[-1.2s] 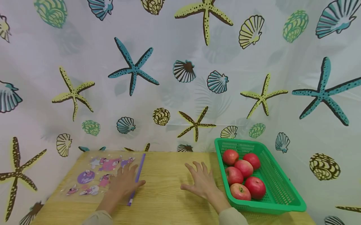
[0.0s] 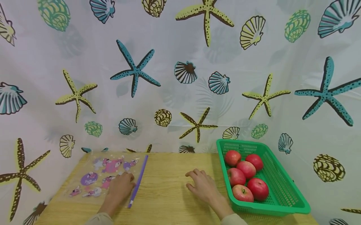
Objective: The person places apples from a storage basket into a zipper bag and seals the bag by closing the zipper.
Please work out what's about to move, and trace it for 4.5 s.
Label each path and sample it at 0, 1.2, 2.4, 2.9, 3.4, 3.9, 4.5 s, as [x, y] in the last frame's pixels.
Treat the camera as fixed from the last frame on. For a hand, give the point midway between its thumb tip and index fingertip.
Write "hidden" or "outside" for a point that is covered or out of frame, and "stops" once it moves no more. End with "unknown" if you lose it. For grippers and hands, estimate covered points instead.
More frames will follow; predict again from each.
clear zipper bag with purple trim: [104, 177] [130, 171] [155, 174] [164, 180] [152, 181] [150, 186] [149, 189]
left hand: [138, 178] [138, 161] [156, 161] [161, 164] [143, 154] [144, 158] [144, 162]
right hand: [187, 176] [183, 175] [181, 159] [177, 162] [178, 173] [176, 172] [182, 176]

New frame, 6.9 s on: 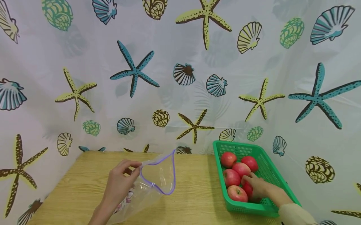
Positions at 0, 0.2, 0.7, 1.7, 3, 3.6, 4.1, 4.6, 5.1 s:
dark red apple: [252, 191] [251, 190] [252, 191] [254, 190] [249, 181] [237, 173] [227, 170] [215, 165] [195, 164]
left hand: [145, 164] [145, 164] [144, 164] [145, 164] [146, 165] [148, 166] [148, 166] [150, 166] [152, 165]
right hand: [245, 186] [246, 187] [246, 188] [249, 187] [243, 177] [232, 172] [221, 168] [210, 164] [192, 163]

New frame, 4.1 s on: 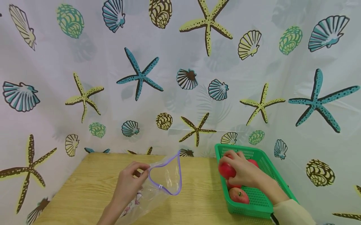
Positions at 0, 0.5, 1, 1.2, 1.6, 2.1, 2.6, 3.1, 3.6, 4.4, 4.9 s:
clear zipper bag with purple trim: [151, 190] [152, 189] [153, 189] [154, 189] [155, 189] [157, 191] [162, 191] [158, 190] stops
dark red apple: [228, 169] [216, 165] [197, 162] [191, 164] [184, 166] [177, 166] [157, 199] [150, 202] stops
left hand: [152, 167] [154, 166] [156, 165] [157, 165] [159, 165] [160, 164] [156, 158] [153, 157] stops
right hand: [223, 169] [212, 165] [194, 163] [189, 165] [182, 168] [175, 168] [176, 160] [188, 162] [195, 166] [209, 173] [217, 176]

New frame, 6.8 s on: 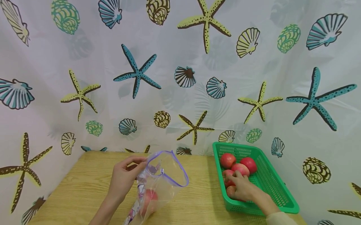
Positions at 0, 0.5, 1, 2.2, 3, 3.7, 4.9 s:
red-yellow apple: [235, 193] [234, 192] [235, 192] [237, 190] [237, 186] [231, 178] [206, 163]
left hand: [149, 158] [150, 159] [150, 159] [151, 161] [152, 161] [152, 162] [156, 163]
right hand: [227, 183] [228, 188] [228, 188] [231, 187] [230, 181] [224, 174] [202, 160]

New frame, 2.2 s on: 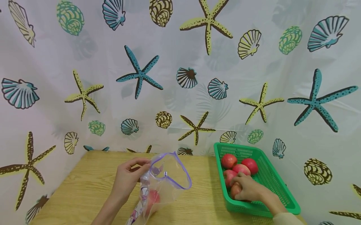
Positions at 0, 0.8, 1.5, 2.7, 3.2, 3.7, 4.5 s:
red-yellow apple: [238, 191] [238, 186] [232, 178] [207, 162] [191, 161] [178, 166] [172, 170]
right hand: [232, 188] [231, 182] [226, 175] [204, 160] [189, 160] [176, 164] [170, 168]

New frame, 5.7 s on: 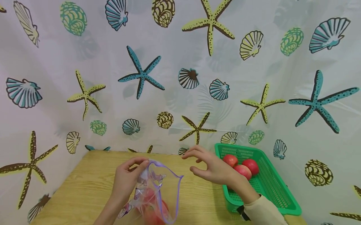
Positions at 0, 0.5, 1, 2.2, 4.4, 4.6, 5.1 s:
red apple: [233, 182] [233, 182] [233, 182] [233, 182] hidden hidden [241, 186]
right hand: [187, 161] [199, 159] [210, 159] [221, 166] unknown

